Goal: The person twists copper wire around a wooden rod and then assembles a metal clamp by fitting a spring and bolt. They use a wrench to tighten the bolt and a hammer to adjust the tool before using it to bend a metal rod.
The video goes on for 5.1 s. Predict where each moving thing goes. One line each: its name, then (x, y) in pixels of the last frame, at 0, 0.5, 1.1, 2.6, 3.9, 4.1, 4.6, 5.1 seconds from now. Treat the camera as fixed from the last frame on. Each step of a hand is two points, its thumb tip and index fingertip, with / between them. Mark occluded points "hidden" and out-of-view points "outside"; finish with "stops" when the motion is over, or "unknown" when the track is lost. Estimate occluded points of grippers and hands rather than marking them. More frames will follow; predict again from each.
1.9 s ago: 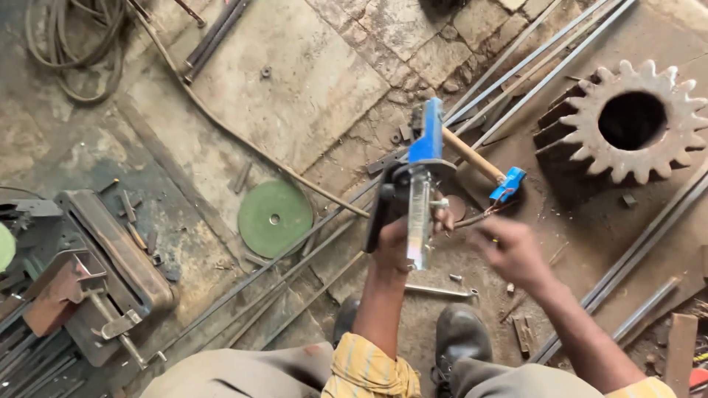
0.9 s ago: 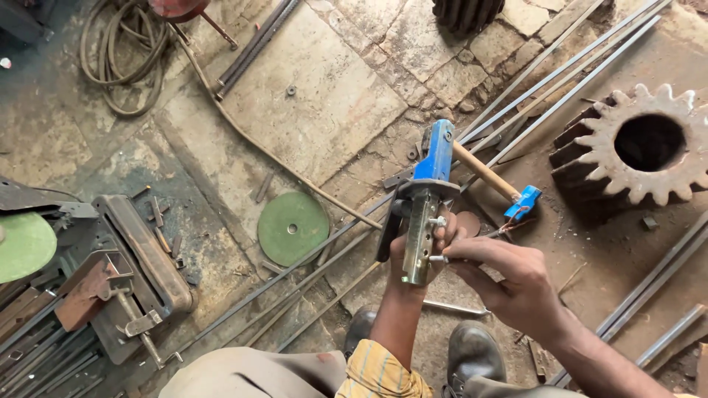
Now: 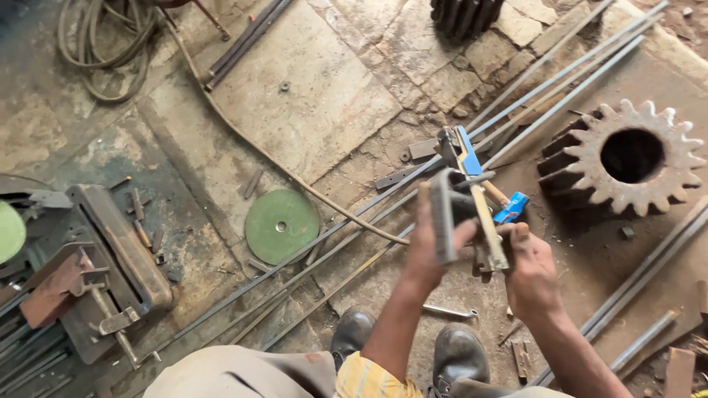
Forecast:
blue and metal electrode holder clamp: (467, 197) (478, 203) (484, 197) (435, 198) (437, 201) (439, 201) (436, 200) (430, 188)
thin dark pointed metal rod: (512, 331) (512, 331) (512, 331) (512, 331) (512, 331) (512, 331) (512, 331) (554, 312)
left hand: (476, 222)/(457, 187) (491, 219)/(466, 194) (488, 221)/(476, 196) (433, 180)/(446, 186) (419, 173)/(445, 185) (421, 173)/(449, 186) (420, 173)/(442, 185) (398, 171)/(435, 176)
right hand: (517, 229)/(486, 243) (516, 226)/(485, 236) (508, 230)/(478, 219) (494, 244)/(458, 222) (486, 233)/(471, 226) (488, 232)/(470, 226) (487, 237)/(462, 224) (530, 310)/(540, 316)

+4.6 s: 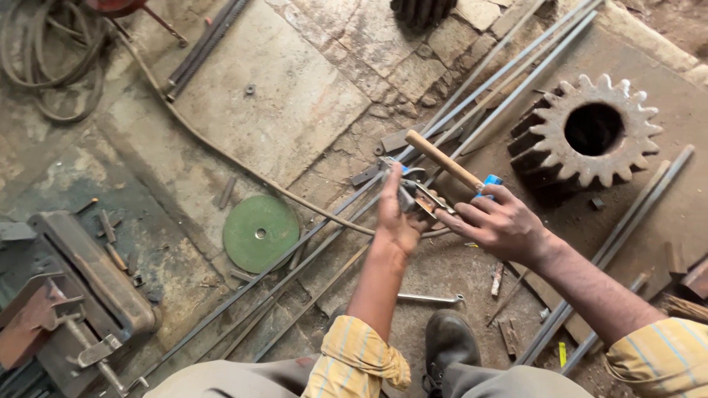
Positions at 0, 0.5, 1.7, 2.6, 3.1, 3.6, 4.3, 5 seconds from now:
blue and metal electrode holder clamp: (414, 190) (405, 179) (407, 168) (407, 169) (407, 169) (397, 170) (406, 174) (420, 160)
thin dark pointed metal rod: (510, 294) (532, 288) (487, 221) (485, 219) (480, 222) (470, 206) (469, 213) (491, 198)
left hand: (394, 165)/(417, 175) (371, 165)/(409, 166) (390, 157)/(410, 161) (384, 156)/(412, 162) (380, 157)/(413, 152) (397, 155)/(398, 159) (377, 160)/(409, 159) (407, 144)/(423, 143)
right hand: (466, 222)/(441, 212) (516, 286)/(527, 290) (520, 244)/(502, 222) (514, 245)/(498, 221) (503, 239)/(486, 220) (508, 227)/(491, 205) (504, 237)/(488, 212) (519, 221)/(499, 201)

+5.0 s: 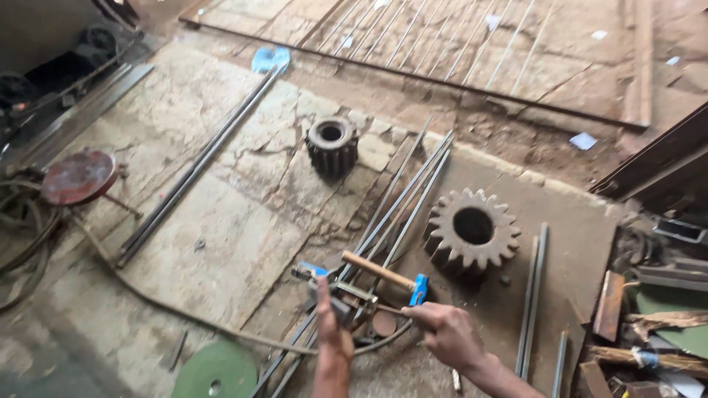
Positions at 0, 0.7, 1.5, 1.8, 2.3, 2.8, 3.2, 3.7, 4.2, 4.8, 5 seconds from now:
blue and metal electrode holder clamp: (335, 290) (328, 290) (334, 275) (335, 272) (326, 281) (322, 286) (324, 288) (325, 286) (328, 287) (315, 284) (312, 270)
thin dark pointed metal rod: (391, 310) (386, 309) (389, 304) (392, 305) (380, 303) (380, 305) (378, 305) (376, 301) (387, 310) (444, 360) outside
left hand: (321, 279)/(336, 274) (295, 285)/(322, 281) (338, 270)/(340, 270) (326, 271)/(337, 268) (317, 275)/(321, 269) (287, 277)/(315, 275) (286, 280)/(328, 271) (292, 280)/(319, 277) (315, 284)/(332, 278) (299, 279)/(303, 280) (294, 262)/(306, 263)
right hand: (423, 324)/(403, 310) (417, 327)/(405, 314) (407, 320)/(396, 312) (415, 312)/(401, 301) (413, 322)/(395, 305) (412, 321)/(405, 304) (416, 320)/(403, 308) (408, 307)/(401, 304) (400, 305)/(390, 302) (454, 354)/(445, 350) (434, 349)/(433, 338)

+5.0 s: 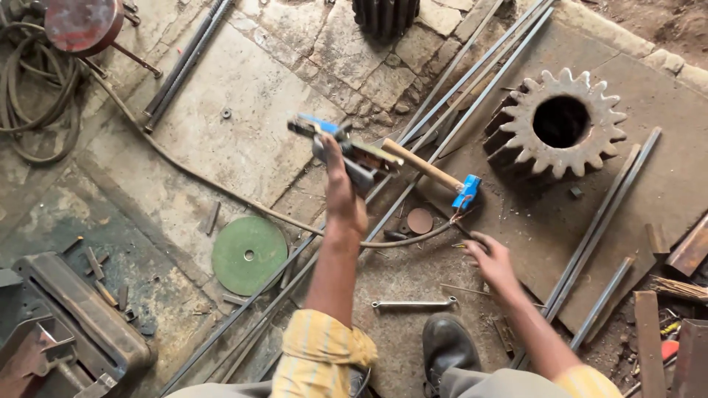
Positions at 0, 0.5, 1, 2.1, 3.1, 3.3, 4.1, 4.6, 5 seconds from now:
blue and metal electrode holder clamp: (346, 151) (197, 132) (171, 148) (195, 159) (222, 164) (224, 163) (207, 153) stops
long welding cable with bare copper end: (221, 190) (289, 196) (258, 190) (129, 167) (130, 182) (138, 180) (145, 180) (153, 184) (155, 183)
left hand: (324, 140)/(341, 142) (120, 115)/(197, 102) (92, 150)/(165, 133) (108, 159)/(197, 153) (135, 158)/(222, 147) (146, 154)/(224, 150) (154, 153)/(227, 155) (152, 154)/(218, 151) (160, 153)/(222, 149)
right hand: (469, 246)/(469, 236) (414, 177)/(411, 154) (312, 179)/(284, 157) (325, 189)/(280, 174) (319, 189)/(285, 184) (316, 180)/(299, 172) (309, 176)/(306, 172) (319, 159)/(318, 170) (305, 164)/(305, 175)

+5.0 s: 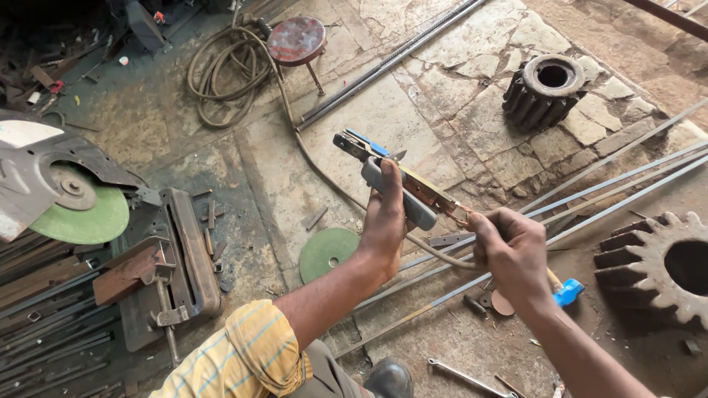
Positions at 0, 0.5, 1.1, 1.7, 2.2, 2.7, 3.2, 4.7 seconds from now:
blue and metal electrode holder clamp: (395, 177) (399, 175) (409, 177) (395, 172) (395, 229) (417, 230) stops
long welding cable with bare copper end: (332, 184) (337, 179) (335, 189) (333, 187) (355, 195) stops
left hand: (387, 169)/(403, 180) (396, 168)/(407, 182) (405, 173)/(413, 180) (397, 158)/(406, 175) (411, 223)/(391, 222) (512, 255)/(515, 271) (510, 285)/(509, 307) (510, 296)/(503, 305)
right hand: (473, 220)/(466, 229) (471, 226)/(464, 226) (477, 222)/(470, 234) (477, 241)/(473, 248) (547, 303)/(541, 296) (551, 290)/(551, 270) (526, 295)/(524, 283) (522, 301)/(532, 316)

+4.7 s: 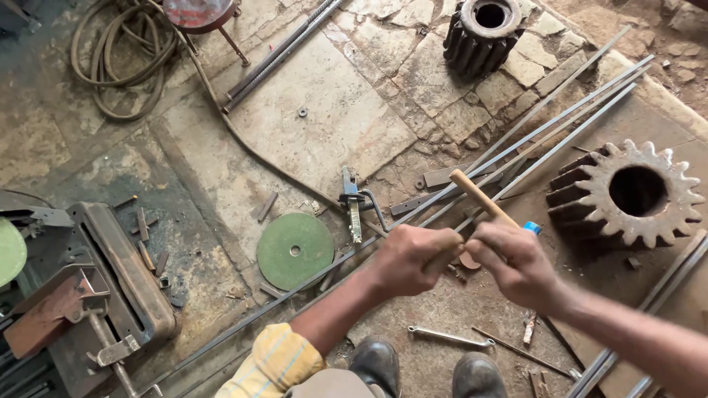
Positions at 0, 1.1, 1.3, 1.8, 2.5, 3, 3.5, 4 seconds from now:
blue and metal electrode holder clamp: (353, 203) (353, 203) (353, 203) (353, 203) (353, 203) (353, 203) (350, 199) (342, 190)
long welding cable with bare copper end: (285, 176) (290, 172) (293, 166) (289, 160) (306, 152) (282, 175) (279, 179) (278, 170)
left hand: (457, 251)/(452, 261) (439, 238)/(440, 242) (440, 243)/(444, 235) (428, 241)/(434, 243) (443, 239)/(447, 236) (444, 181)/(447, 176) (398, 208)/(342, 199) (345, 193)/(347, 190)
right hand: (468, 254)/(478, 265) (451, 241)/(458, 229) (450, 242)/(465, 249) (448, 244)/(450, 228) (456, 237)/(460, 257) (459, 206)/(447, 198) (457, 211)/(449, 214) (452, 215)/(448, 216)

